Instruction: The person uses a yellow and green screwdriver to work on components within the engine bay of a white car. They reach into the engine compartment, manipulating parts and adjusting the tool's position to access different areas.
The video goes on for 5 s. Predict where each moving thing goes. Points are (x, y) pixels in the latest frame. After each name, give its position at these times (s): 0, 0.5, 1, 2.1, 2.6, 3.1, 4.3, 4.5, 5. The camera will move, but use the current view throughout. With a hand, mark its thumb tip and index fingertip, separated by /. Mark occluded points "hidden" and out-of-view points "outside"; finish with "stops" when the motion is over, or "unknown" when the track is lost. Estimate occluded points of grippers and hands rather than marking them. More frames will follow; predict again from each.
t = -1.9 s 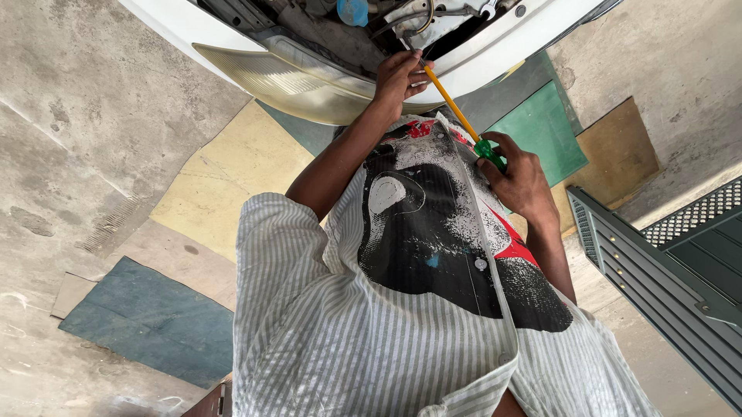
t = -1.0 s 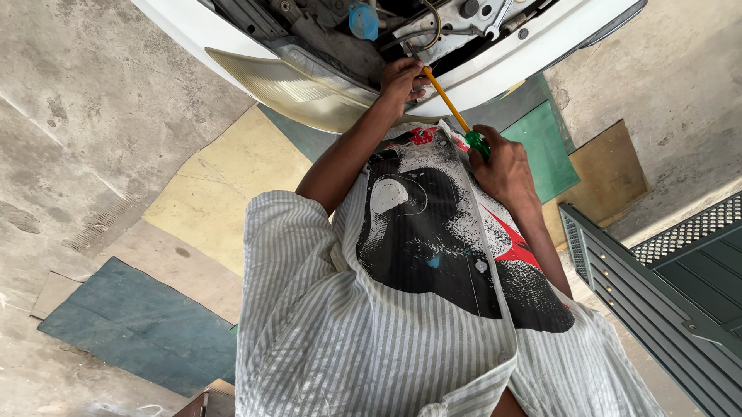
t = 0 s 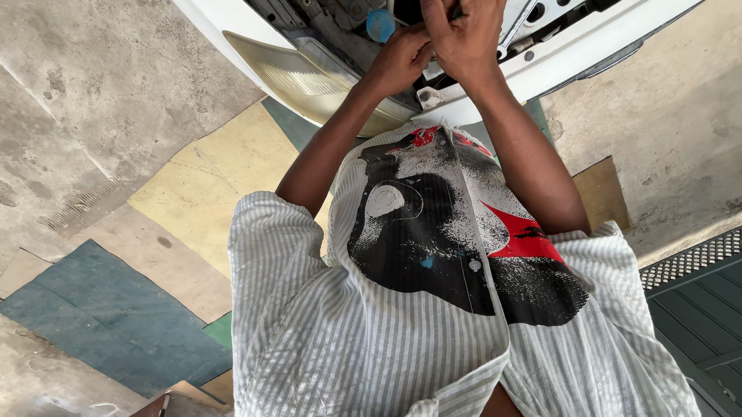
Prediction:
yellow and green screwdriver: (450, 16) (442, 35) (451, 37) (445, 41) (449, 40) (456, 12) (464, 17) (451, 22) (442, 26)
left hand: (432, 47)/(437, 36) (435, 46)/(429, 39) (429, 47)/(436, 34) (433, 49)/(431, 42) (439, 49)/(440, 44) (435, 47)/(432, 41) (431, 48)/(437, 30) (438, 46)/(440, 38) (427, 50)/(427, 47)
right hand: outside/(430, 10) outside/(434, 22) outside/(449, 36) outside/(441, 35) (433, 14)/(458, 40) (425, 9)/(451, 31) outside/(458, 23) (427, 13)/(468, 25) (418, 20)/(455, 34)

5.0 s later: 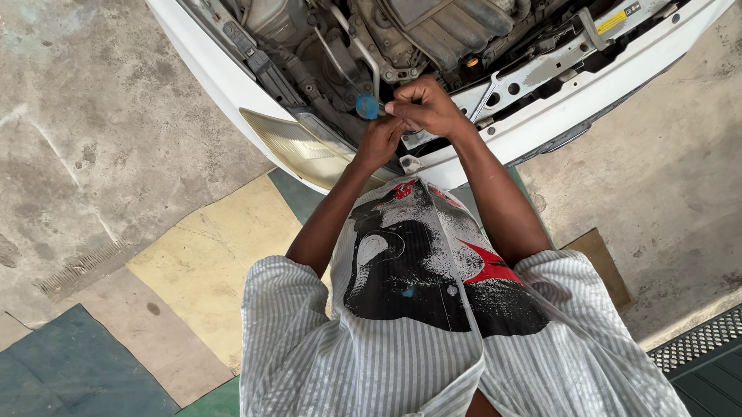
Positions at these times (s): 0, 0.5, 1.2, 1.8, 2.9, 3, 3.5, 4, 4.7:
yellow and green screwdriver: (414, 108) (412, 91) (405, 111) (412, 112) (416, 96) (417, 103) (421, 88) (404, 103) (450, 161)
left hand: (405, 125)/(405, 123) (402, 118)/(405, 113) (399, 126)/(394, 127) (399, 128)/(398, 129) (412, 113)/(409, 108) (412, 115)/(410, 108) (406, 111)/(404, 105) (398, 120)/(395, 122) (434, 170)/(429, 161)
right hand: (391, 104)/(422, 115) (389, 92)/(406, 105) (375, 103)/(402, 122) (391, 121)/(417, 127) (408, 72)/(416, 95) (415, 75)/(418, 98) (410, 69)/(407, 95) (387, 95)/(399, 113) (520, 134)/(515, 138)

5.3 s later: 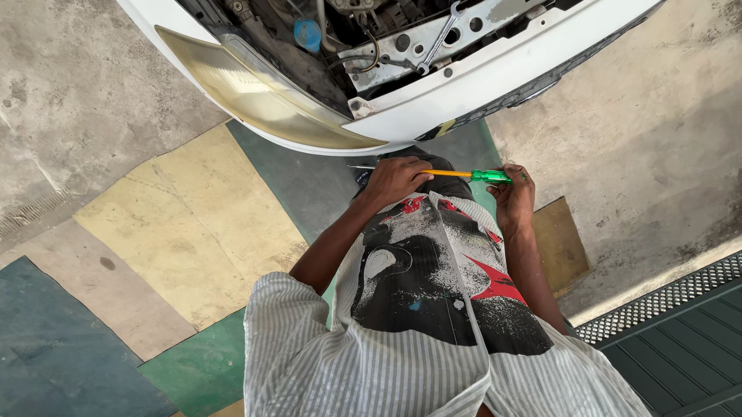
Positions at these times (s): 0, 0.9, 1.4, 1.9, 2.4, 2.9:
yellow and green screwdriver: (443, 173) (606, 131) outside outside outside outside
left hand: (433, 180)/(429, 171) (570, 135)/(572, 124) (710, 49)/(724, 32) outside outside outside
right hand: (514, 167)/(508, 168) (680, 124)/(685, 121) outside outside outside outside

